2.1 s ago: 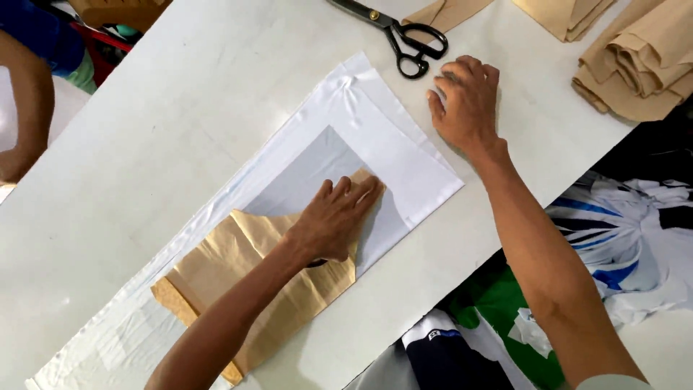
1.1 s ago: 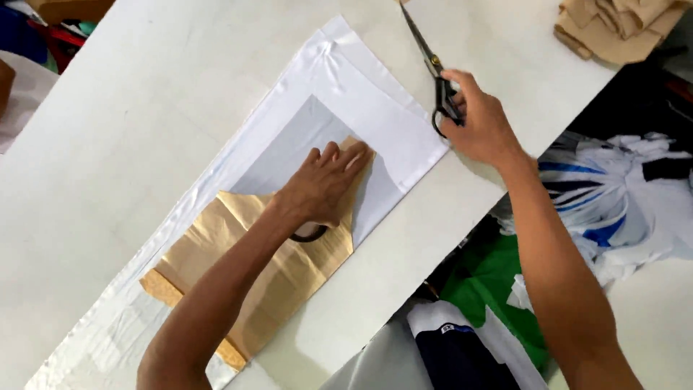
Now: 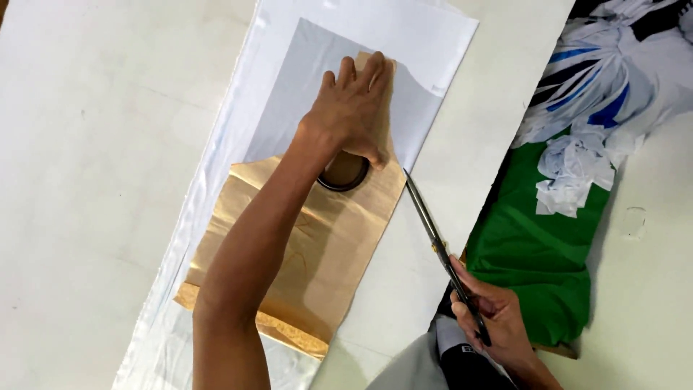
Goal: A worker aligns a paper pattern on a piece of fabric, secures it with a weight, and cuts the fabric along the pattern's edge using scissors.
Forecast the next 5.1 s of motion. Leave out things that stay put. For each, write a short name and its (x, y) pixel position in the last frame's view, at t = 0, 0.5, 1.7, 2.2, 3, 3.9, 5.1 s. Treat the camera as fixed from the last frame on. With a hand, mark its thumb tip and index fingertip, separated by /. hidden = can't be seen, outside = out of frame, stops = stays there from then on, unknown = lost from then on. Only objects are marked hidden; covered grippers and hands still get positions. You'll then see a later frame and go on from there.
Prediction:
black tailor's scissors: (445, 258) (441, 249) (441, 245) (440, 241) (430, 229) (419, 212) (410, 196)
right hand: (453, 306)/(456, 260) (444, 298)/(447, 253) (443, 298)/(451, 250) (442, 290)/(447, 247) (425, 282)/(435, 235) (409, 264)/(425, 219) (395, 244)/(413, 201)

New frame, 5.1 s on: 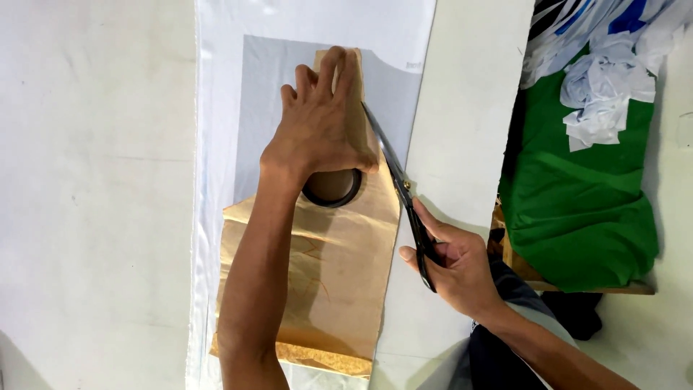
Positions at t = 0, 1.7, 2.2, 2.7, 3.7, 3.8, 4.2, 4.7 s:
black tailor's scissors: (405, 197) hidden hidden (627, 155) outside outside outside outside
left hand: (374, 171)/(353, 61) (349, 82)/(346, 81) (355, 66)/(352, 65) (347, 61)/(350, 61) (347, 75)/(358, 77) (381, 62)/(367, 68) (363, 68)/(380, 72) (359, 68)/(372, 63)

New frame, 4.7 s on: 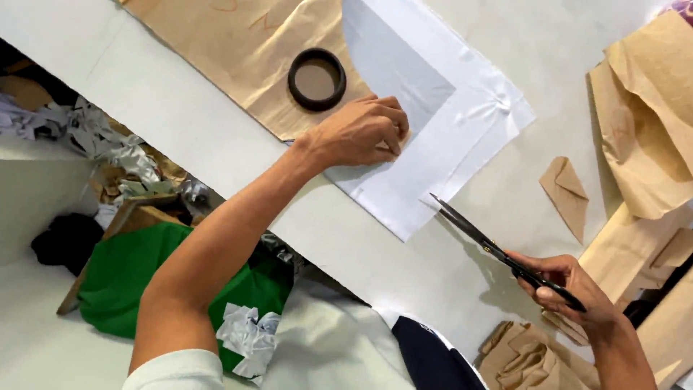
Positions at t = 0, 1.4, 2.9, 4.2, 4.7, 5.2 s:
black tailor's scissors: (502, 255) (495, 234) (483, 220) (471, 210) (471, 206) (469, 200)
left hand: (391, 151)/(388, 162) (394, 150)/(391, 158) (388, 150)/(392, 156) (389, 144)/(394, 154) stops
right hand: (536, 292)/(504, 256) (532, 273)/(503, 237) (522, 254)/(490, 223) (513, 245)/(484, 212) (510, 239)/(483, 207) (507, 230)/(478, 201)

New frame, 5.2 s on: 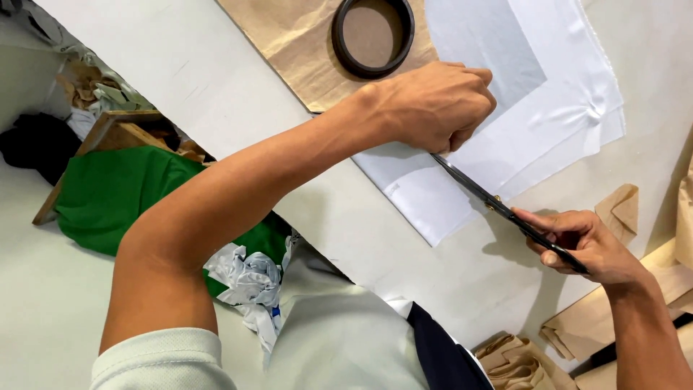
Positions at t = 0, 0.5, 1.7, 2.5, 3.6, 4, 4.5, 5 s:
black tailor's scissors: (506, 211) (503, 206) (501, 198) (442, 278) (379, 238) (375, 234) (372, 230) (381, 226)
small white fabric offcut: hidden hidden (422, 194) (373, 268) (412, 268) stops
left hand: (435, 129)/(440, 142) (435, 128)/(438, 141) (436, 126)/(439, 139) (428, 138)/(432, 140) (447, 150)/(450, 150) stops
right hand: (542, 258)/(514, 213) (540, 252)/(511, 206) (535, 241)/(507, 195) (462, 328)/(443, 277) (341, 278)/(379, 252) (333, 266)/(374, 242) (325, 260)/(371, 243) (335, 256)/(381, 236)

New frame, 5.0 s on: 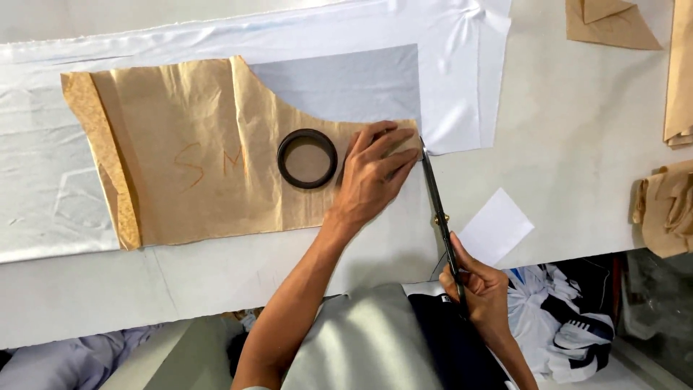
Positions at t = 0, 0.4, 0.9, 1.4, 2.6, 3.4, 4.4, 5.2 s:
black tailor's scissors: (444, 229) (445, 225) (445, 216) (445, 209) (498, 171) (503, 109) (486, 116) (466, 115)
right hand: (438, 278)/(451, 234) (442, 278)/(453, 232) (445, 269)/(454, 224) (446, 261)/(453, 220) (538, 204)/(507, 172) (558, 123)/(512, 102) (539, 140)/(496, 110) (519, 142)/(476, 110)

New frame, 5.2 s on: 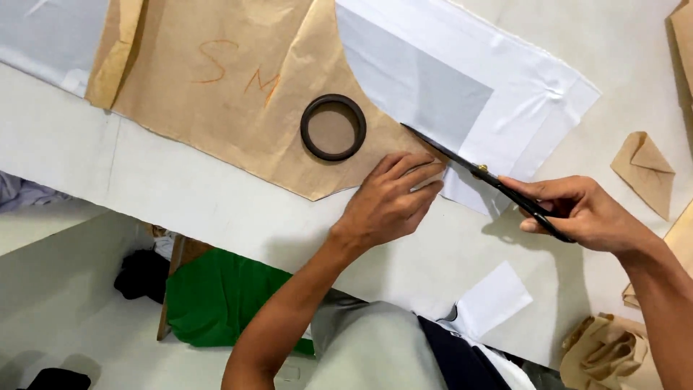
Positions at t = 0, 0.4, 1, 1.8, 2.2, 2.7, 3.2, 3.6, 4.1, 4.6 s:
black tailor's scissors: (491, 179) (480, 174) (468, 170) (448, 177) (443, 177) (431, 174) (416, 169) (404, 157) (393, 151) (382, 142)
left hand: (433, 185)/(436, 186) (430, 185)/(436, 185) (430, 184)/(436, 183) (329, 74)/(336, 66) (335, 70)/(320, 42) (334, 68)/(321, 35) (335, 66)/(320, 33) (331, 59)/(318, 31) stops
right hand: (522, 229)/(501, 180) (508, 223)/(489, 174) (496, 220)/(480, 172) (467, 228)/(457, 179) (460, 231)/(456, 181) (443, 229)/(443, 179) (421, 226)/(427, 175) (406, 216)/(416, 166) (393, 209)/(405, 160) (379, 197)/(390, 151)

